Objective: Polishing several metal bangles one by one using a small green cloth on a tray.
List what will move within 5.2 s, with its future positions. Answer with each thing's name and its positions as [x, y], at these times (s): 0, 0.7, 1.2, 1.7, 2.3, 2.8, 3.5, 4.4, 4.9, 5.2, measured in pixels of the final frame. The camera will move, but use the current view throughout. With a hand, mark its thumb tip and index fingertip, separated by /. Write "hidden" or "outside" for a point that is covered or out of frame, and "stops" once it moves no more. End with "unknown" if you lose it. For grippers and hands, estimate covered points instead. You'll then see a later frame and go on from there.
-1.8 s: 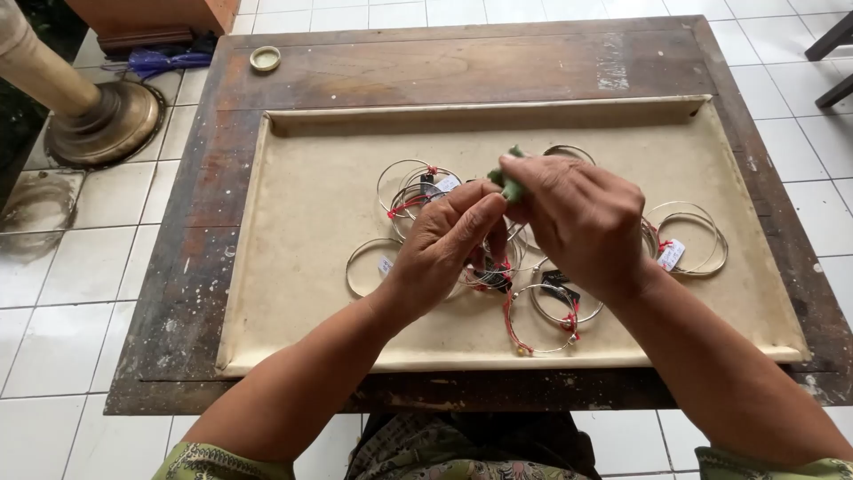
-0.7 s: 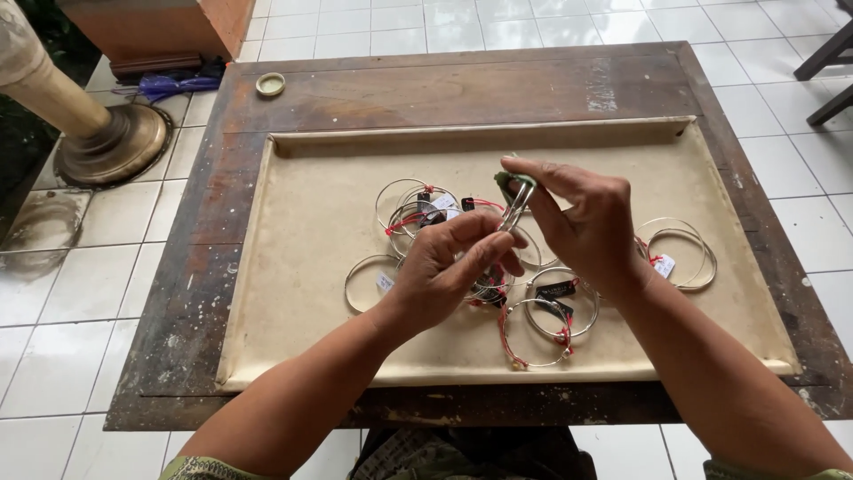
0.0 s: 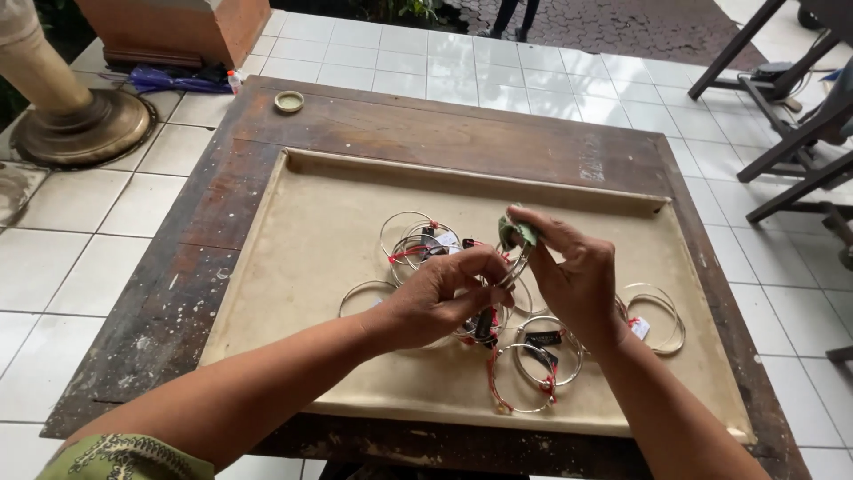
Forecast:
small green cloth: [514, 231] [511, 225] [505, 234] [510, 234] [510, 233] [519, 226] [518, 245] [484, 280] [505, 278] [509, 283]
bunch of silver bangles tied with red string: [513, 271] [509, 250] [503, 264] [503, 261] [513, 257] [509, 261] [503, 286] [470, 237] [484, 254] [485, 254]
left hand: [510, 292]/[515, 287] [500, 274]/[503, 276] [496, 287]/[503, 284] [505, 280]/[506, 292] [504, 282]/[510, 299] [498, 276]/[509, 279] [501, 293]/[511, 300] [460, 221]/[471, 187] [496, 264]/[495, 209] [495, 264]/[499, 213]
right hand: [519, 233]/[507, 214] [520, 226]/[506, 220] [517, 236]/[506, 225] [522, 239]/[506, 218] [524, 238]/[507, 223] [527, 239]/[525, 238] [515, 267]/[497, 251] [491, 280]/[481, 264] [512, 286]/[491, 264] [509, 288]/[486, 271]

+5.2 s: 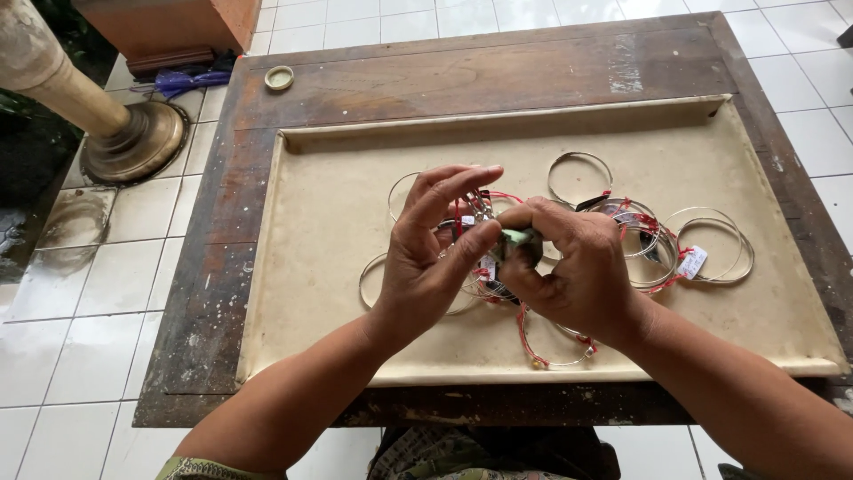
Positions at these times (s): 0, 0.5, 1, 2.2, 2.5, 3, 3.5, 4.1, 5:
small green cloth: [518, 243] [527, 199] [516, 207] [512, 226] [503, 225] [512, 223] [504, 200] [492, 258] [504, 226]
bunch of silver bangles tied with red string: [481, 216] [467, 201] [481, 214] [497, 254] [497, 252] [500, 260] [492, 230] [525, 261] [497, 225]
left hand: [493, 227]/[492, 167] [450, 185]/[454, 147] [471, 203]/[477, 164] [483, 216]/[503, 209] [486, 219]/[505, 198] [490, 226]/[508, 212] [506, 262]/[500, 187] [527, 290]/[531, 230] [518, 269]/[496, 175]
right hand: [520, 247]/[489, 234] [530, 213]/[512, 177] [516, 223]/[538, 175] [501, 208]/[521, 210] [499, 217]/[515, 212] [496, 216]/[530, 215] [492, 220]/[516, 221] [517, 239]/[510, 233] [498, 228]/[499, 213]

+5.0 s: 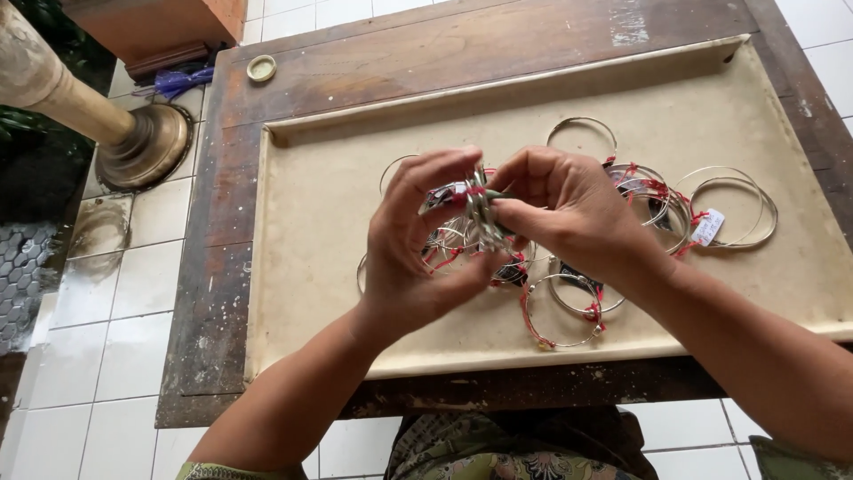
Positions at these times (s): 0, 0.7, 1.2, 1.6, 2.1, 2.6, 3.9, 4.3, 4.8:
small green cloth: [494, 208] [525, 216] [524, 215] [524, 214] [525, 217] [522, 206] [523, 227] [520, 214] [505, 219]
bunch of silver bangles tied with red string: [480, 211] [508, 239] [529, 266] [518, 246] [502, 234] [500, 235] [510, 256] [491, 237] [510, 264]
left hand: [506, 256]/[473, 157] [538, 289]/[507, 188] [530, 276]/[537, 223] [538, 279]/[512, 194] [521, 278]/[497, 180] [523, 284]/[496, 183] [533, 302]/[498, 202] [513, 285]/[489, 191] [519, 297]/[520, 223]
right hand: [488, 211]/[488, 195] [489, 203]/[515, 203] [487, 235]/[490, 212] [475, 224]/[492, 210] [492, 228]/[485, 201] [519, 198]/[493, 195] [524, 230]/[516, 226] [509, 212]/[522, 222] [476, 228]/[470, 239]

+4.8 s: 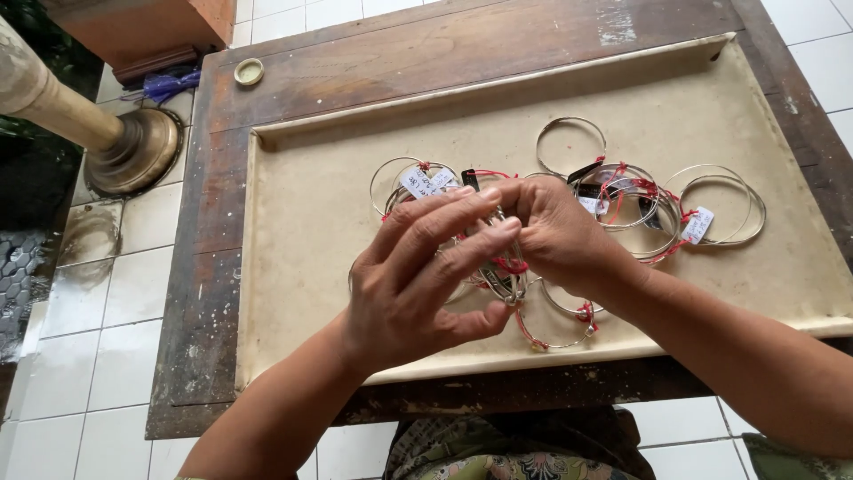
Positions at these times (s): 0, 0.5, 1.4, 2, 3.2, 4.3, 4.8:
small green cloth: [497, 220] [517, 223] [518, 238] hidden [521, 207] [508, 205] [485, 209]
bunch of silver bangles tied with red string: [503, 267] [507, 258] [520, 268] [516, 267] [486, 230] [482, 229] [469, 241]
left hand: [512, 300]/[511, 225] [530, 294]/[498, 216] [535, 301]/[506, 222] [530, 292]/[506, 222] [491, 249]/[475, 149] [476, 233]/[474, 178] [450, 218]/[479, 196]
right hand: [468, 230]/[463, 241] [466, 222]/[495, 233] [467, 237]/[505, 236] [480, 246]/[505, 248] [504, 203]/[496, 189] [489, 195]/[502, 191] [492, 196]/[489, 192]

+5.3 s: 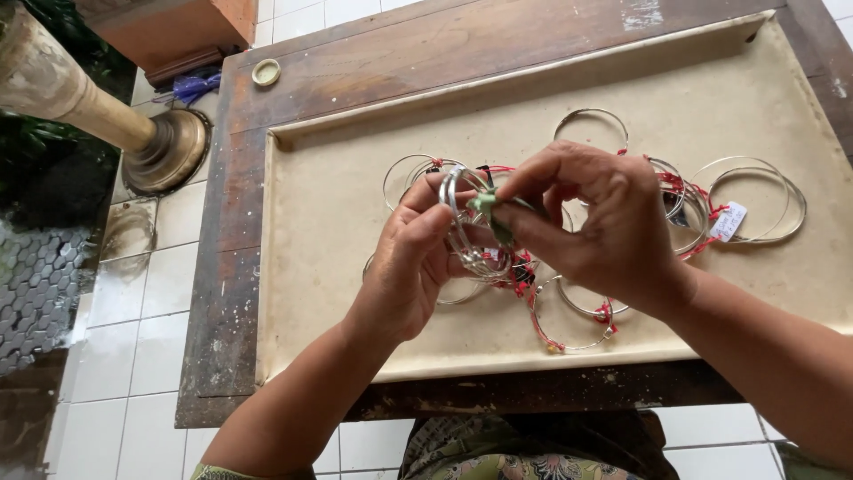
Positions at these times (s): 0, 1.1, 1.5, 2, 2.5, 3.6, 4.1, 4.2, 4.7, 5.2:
small green cloth: [494, 213] [538, 205] [535, 214] [504, 226] [490, 229] [526, 215] [528, 238] [529, 232] [510, 243] [480, 278]
bunch of silver bangles tied with red string: [469, 224] [507, 238] [497, 255] [516, 255] [486, 252] [525, 265] [502, 275] [499, 271] [506, 267] [512, 271]
left hand: [449, 208]/[472, 188] [524, 291]/[499, 195] [494, 270]/[501, 210] [522, 289]/[501, 212] [468, 242]/[498, 212] [532, 295]/[528, 227] [498, 293]/[508, 224] [493, 284]/[507, 224] [521, 323]/[492, 210] [521, 305]/[495, 228]
right hand: [497, 209]/[499, 201] [515, 201]/[516, 189] [510, 197]/[507, 195] [489, 202]/[508, 202] [499, 210]/[505, 198] [483, 227]/[510, 203] [516, 213]/[507, 211] [519, 209]/[507, 208] [471, 239]/[488, 191] [475, 235]/[469, 229]

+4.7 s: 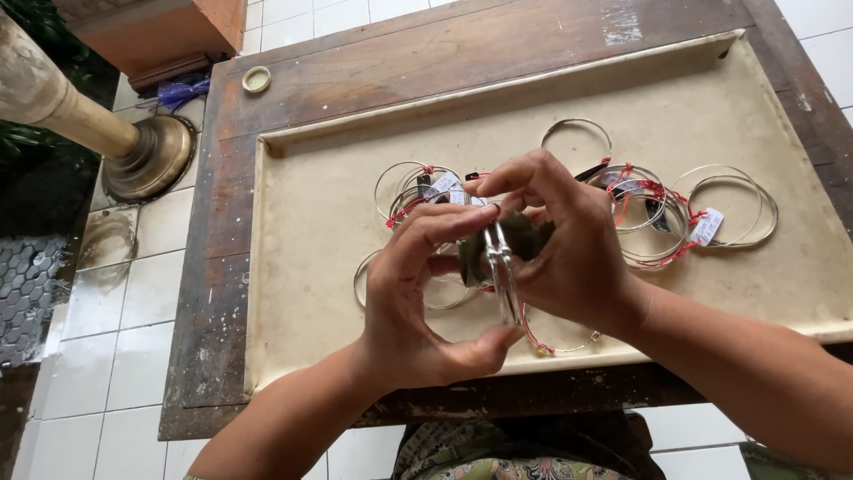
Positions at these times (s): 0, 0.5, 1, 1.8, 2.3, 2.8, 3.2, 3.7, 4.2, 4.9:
small green cloth: [504, 248] [474, 283] [465, 261] [480, 245] [483, 233] [461, 257] [470, 246] [487, 234] [494, 200] [480, 237]
bunch of silver bangles tied with red string: [501, 271] [507, 275] [499, 260] [485, 294] [479, 268] [500, 261] [504, 257] [476, 247] [483, 219] [480, 251]
left hand: [516, 326]/[488, 216] [516, 308]/[491, 233] [511, 301]/[478, 205] [486, 259]/[509, 278] [476, 281]/[490, 220] [510, 302]/[489, 207] [508, 299]/[494, 203] [447, 215]/[510, 225] [507, 278]/[467, 150] [494, 303]/[493, 211]
right hand: [465, 245]/[482, 198] [469, 241]/[463, 235] [482, 227]/[489, 226] [512, 275]/[504, 266] [489, 228]/[523, 213] [468, 235]/[486, 225] [486, 215]/[507, 216] [484, 213]/[496, 200] [487, 180]/[522, 214] [483, 217]/[523, 223]

